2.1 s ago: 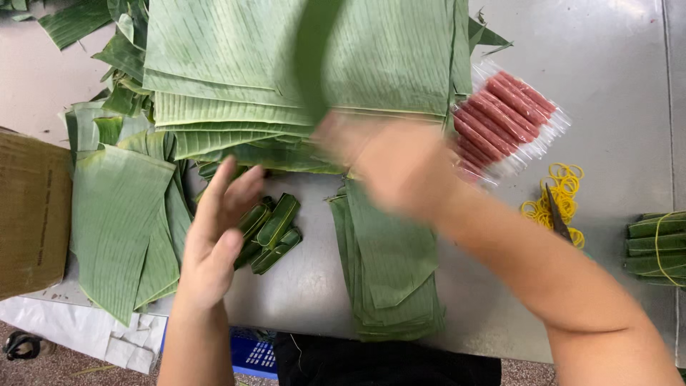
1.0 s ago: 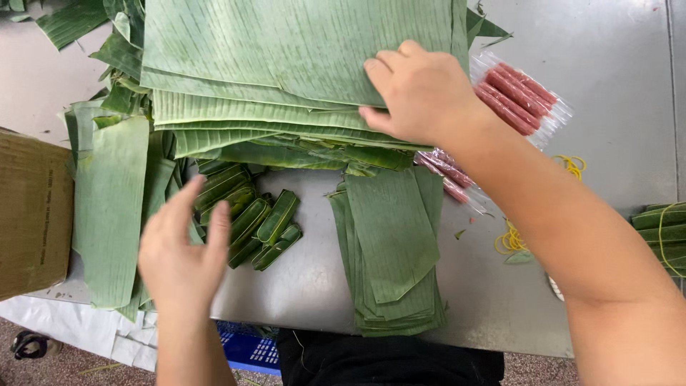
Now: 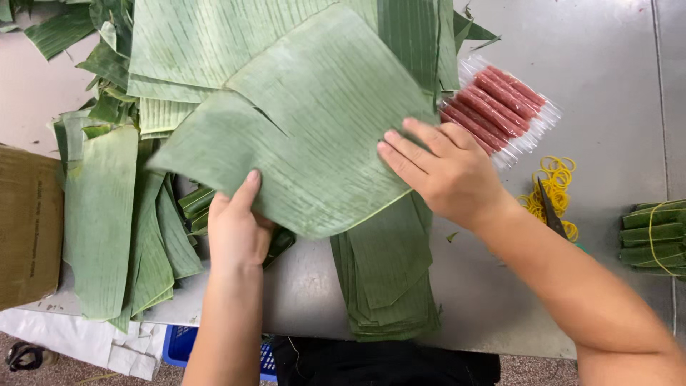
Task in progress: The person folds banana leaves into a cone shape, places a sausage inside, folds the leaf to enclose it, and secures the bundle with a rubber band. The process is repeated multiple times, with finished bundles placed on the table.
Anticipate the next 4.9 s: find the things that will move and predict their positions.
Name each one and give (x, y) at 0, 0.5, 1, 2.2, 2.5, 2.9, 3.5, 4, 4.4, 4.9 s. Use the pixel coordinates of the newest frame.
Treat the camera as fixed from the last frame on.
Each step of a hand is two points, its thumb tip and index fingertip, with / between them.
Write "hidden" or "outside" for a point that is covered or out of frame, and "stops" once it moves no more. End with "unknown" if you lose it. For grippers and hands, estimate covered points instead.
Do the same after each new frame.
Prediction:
pale banana leaf with a split: (305, 129) (369, 153) (309, 186) (81, 198) (100, 198) stops
narrow banana leaf piece: (409, 38) (409, 38) (409, 38) (447, 34) (447, 21) (259, 198) (213, 199) (256, 186) (206, 150) (194, 230)
large glossy banana leaf: (214, 38) (214, 38) (214, 38) (214, 38) (214, 38) (214, 38) (287, 44) (307, 54) (337, 109) (386, 48)
left hand: (251, 175)/(252, 157) (92, 270)/(122, 258) (243, 208)/(270, 186) (58, 204)/outside (141, 188)/(95, 167) (238, 181)/(258, 156) (273, 237)/(265, 200) (267, 200)/(288, 174) (221, 185)/(258, 159) (164, 193)/(165, 191)
right hand: (399, 168)/(375, 147) (437, 214)/(415, 180) (393, 273)/(366, 253) (464, 12)/(480, 28) (439, 39)/(457, 48) (316, 223)/(320, 224) (324, 109)/(324, 60) (456, 8)/outside (403, 151)/(397, 133) (439, 141)/(422, 136)

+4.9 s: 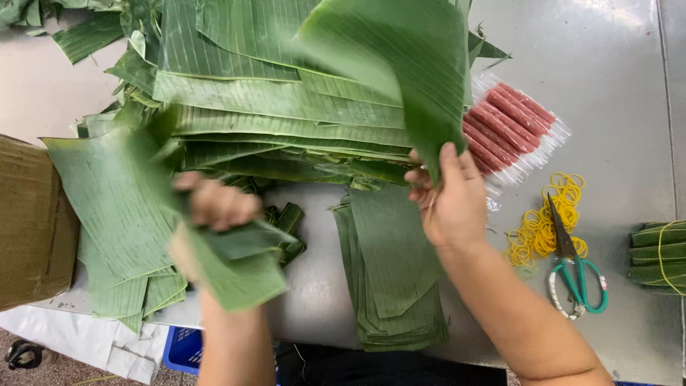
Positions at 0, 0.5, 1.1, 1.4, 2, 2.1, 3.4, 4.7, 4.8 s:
narrow banana leaf piece: (209, 231) (198, 104) (349, 190) hidden hidden hidden hidden hidden hidden
large glossy banana leaf: (402, 59) (379, 63) stops
glossy green banana leaf piece: hidden (268, 165) (407, 219) (408, 226) (410, 225) (420, 246) (397, 246) (393, 229) (392, 229)
left hand: (184, 192)/(185, 191) (288, 226)/(286, 203) (409, 284)/(414, 271) (395, 257)/(406, 247) (433, 303)/(436, 292) (422, 301)/(428, 294) (391, 305)/(398, 264) (381, 264)/(384, 243) (381, 259)/(380, 241)
right hand: (450, 149)/(433, 144) (336, 199)/(318, 189) (426, 228)/(430, 200) (433, 239)/(422, 231) (443, 250)/(454, 207) (440, 252)/(454, 205) (434, 268)/(422, 260) (405, 267)/(402, 245) (403, 260)/(402, 239)

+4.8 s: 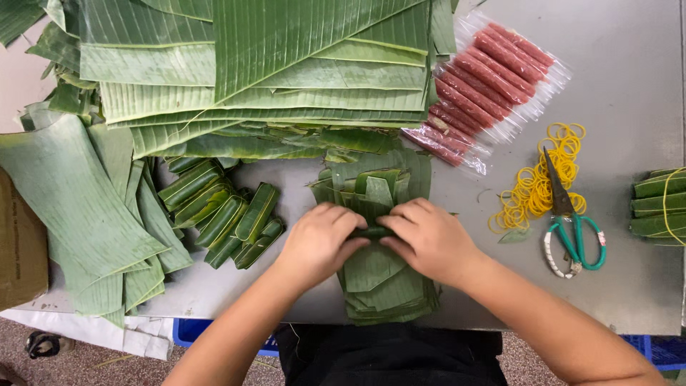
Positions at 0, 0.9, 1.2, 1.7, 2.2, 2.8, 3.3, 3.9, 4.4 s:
banana leaf wrapper: (381, 273) (381, 273) (381, 273) (385, 248) (383, 236) (373, 226) (365, 259) (387, 270) (399, 298)
left hand: (363, 243)/(361, 223) (367, 249)/(371, 237) (379, 215)/(378, 208) (377, 248)/(373, 232) (371, 232)/(364, 216) (374, 243)/(367, 209) (378, 261)/(375, 235) (387, 314)/(383, 222) (380, 294)/(415, 258)
right hand: (386, 242)/(383, 220) (390, 255)/(382, 225) (390, 245)/(388, 225) (393, 253)/(388, 230) (383, 232)/(380, 207) (385, 244)/(382, 191) (391, 291)/(381, 255) (400, 306)/(387, 256) (394, 297)/(387, 285)

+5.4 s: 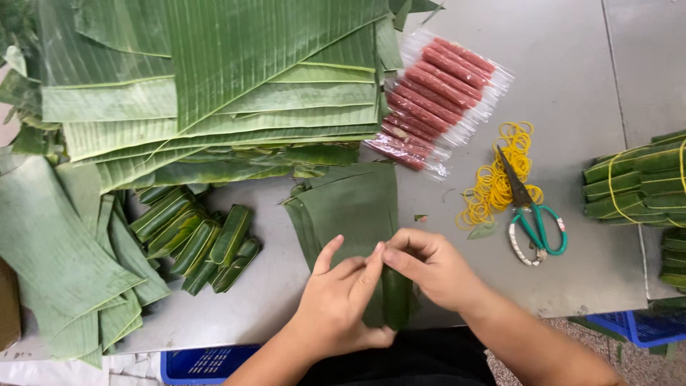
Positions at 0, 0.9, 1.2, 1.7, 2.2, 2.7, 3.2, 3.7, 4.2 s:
large glossy banana leaf: (263, 51) (263, 51) (263, 51) (263, 51) (263, 51) (263, 51) (263, 51) (224, 122) (307, 164)
banana leaf wrapper: (397, 289) (359, 283) (366, 287) (325, 258) (342, 301) (334, 318) (165, 231) (152, 230) (152, 230)
yellow rubber band: hidden hidden (373, 255) (333, 283) (366, 269) (359, 307) (257, 269) (152, 230) (152, 230)
left hand: (385, 324)/(381, 252) (339, 321)/(363, 235) (362, 327)/(350, 245) (298, 273)/(328, 228) (367, 332)/(305, 271) (338, 382)/(328, 270) (158, 280)/(140, 223) (136, 261)/(191, 217) (277, 219)/(292, 204)
right hand: (389, 254)/(382, 260) (390, 261)/(387, 260) (397, 275)/(388, 279) (356, 331)/(358, 310) (366, 289)/(339, 250) (354, 284)/(330, 280) (271, 102)/(262, 80) (285, 192)/(261, 185) (362, 212)/(348, 221)

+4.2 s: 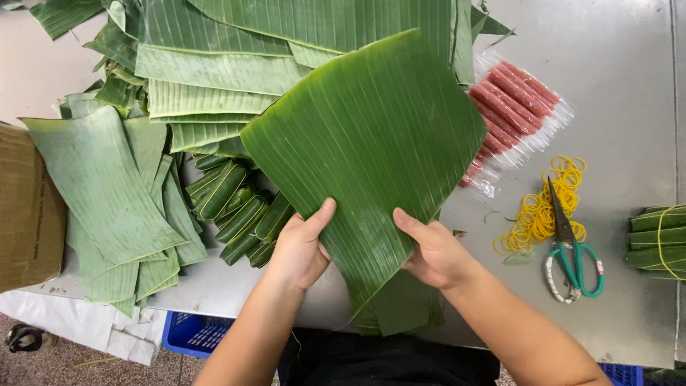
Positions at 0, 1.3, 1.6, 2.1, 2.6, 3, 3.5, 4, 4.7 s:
large glossy banana leaf: (364, 155) (10, 226) (122, 189) (119, 209) stops
broad green banana leaf: (322, 19) (322, 19) (322, 19) (330, 23) (342, 166) (380, 194) (270, 177) (356, 192) (353, 195)
left hand: (328, 202)/(340, 192) (7, 253)/outside (161, 221)/(129, 200) (272, 239)/(269, 208) (307, 205)/(308, 179) (293, 194)/(329, 184) (227, 189)/(244, 169) (351, 227)/(357, 211) (307, 212)/(334, 196)
right hand: (407, 211)/(391, 218) (462, 184)/(435, 203) (322, 229)/(318, 206) outside (391, 217)/(410, 175) (461, 192)/(442, 167) (575, 183)/(561, 177) (411, 236)/(412, 227) (400, 237)/(378, 232)

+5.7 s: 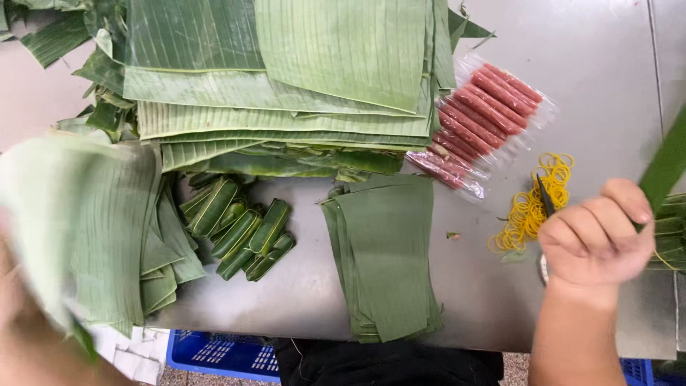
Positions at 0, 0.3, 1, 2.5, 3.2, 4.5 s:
broad green banana leaf: (48, 214) (89, 241) stops
torn light green leaf strip: (665, 166) (450, 155) (129, 306) (298, 254) hidden (251, 220)
squarish light green banana leaf: (341, 49) (341, 49) (341, 49) (428, 43) (342, 179) (392, 259)
left hand: (59, 225)/(74, 223) (170, 233)/(127, 195) (194, 276)/(174, 260) (299, 244)/(321, 225) (309, 215)/(313, 202) (285, 225)/(287, 211)
right hand: (632, 204)/(640, 233) (458, 244)/(422, 251) (308, 344)/(292, 305) (476, 52)/(477, 40) (404, 227)/(391, 230) (406, 257)/(414, 250)

